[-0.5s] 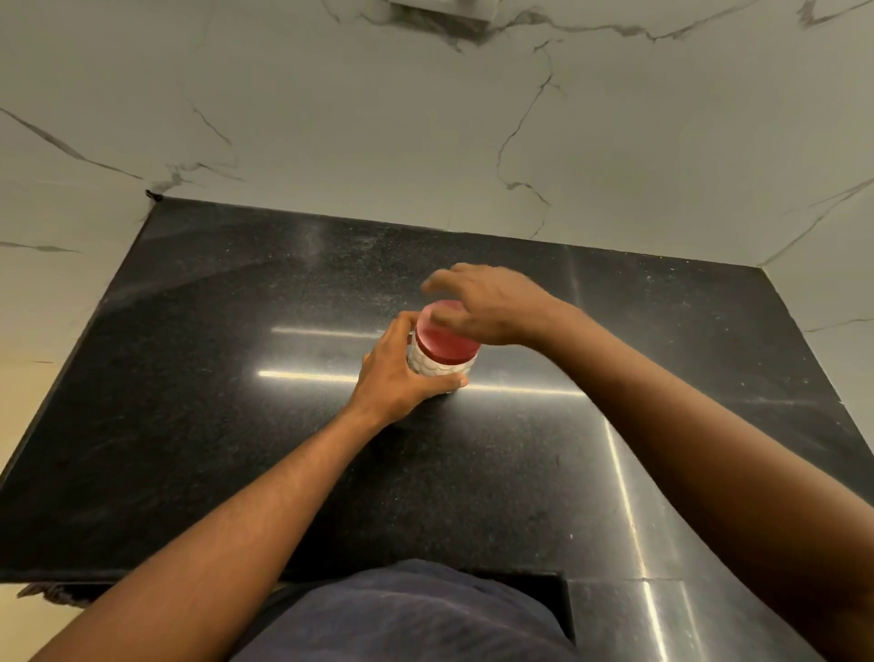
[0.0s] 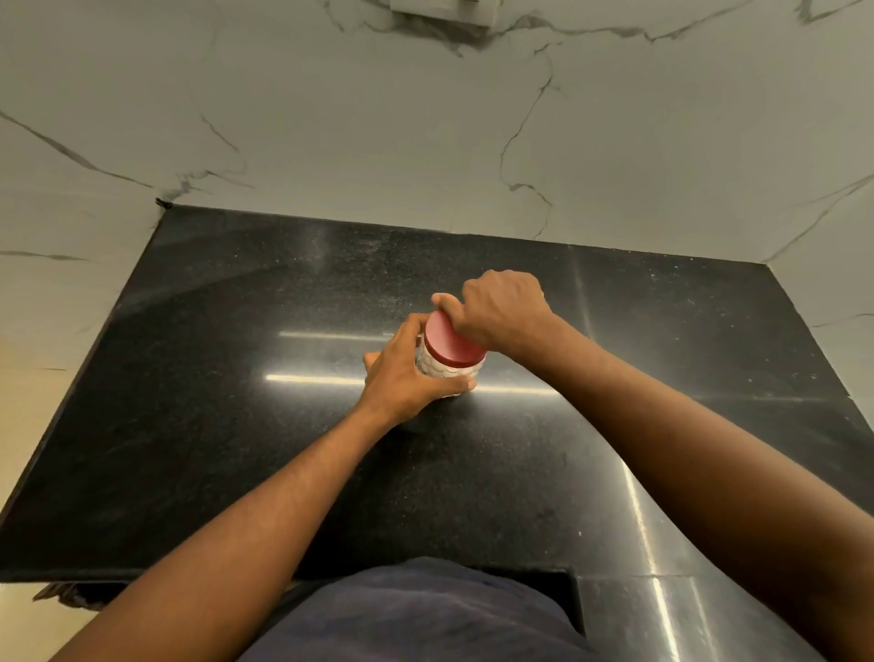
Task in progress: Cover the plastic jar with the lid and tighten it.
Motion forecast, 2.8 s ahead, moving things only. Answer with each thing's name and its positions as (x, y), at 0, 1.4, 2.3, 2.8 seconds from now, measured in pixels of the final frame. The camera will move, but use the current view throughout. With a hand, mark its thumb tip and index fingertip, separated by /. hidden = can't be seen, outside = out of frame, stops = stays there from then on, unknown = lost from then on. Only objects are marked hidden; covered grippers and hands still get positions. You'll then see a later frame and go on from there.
red round jar lid: (455, 336) (457, 336) (443, 332) (382, 283)
clear plastic jar: (447, 364) (451, 365) (440, 363) (383, 318)
left hand: (477, 379)/(442, 322) (482, 383)/(446, 330) (437, 381)/(416, 323) (371, 335)/(361, 279)
right hand: (435, 294)/(485, 319) (419, 343)/(467, 322) (419, 375)/(456, 314) (356, 327)/(400, 272)

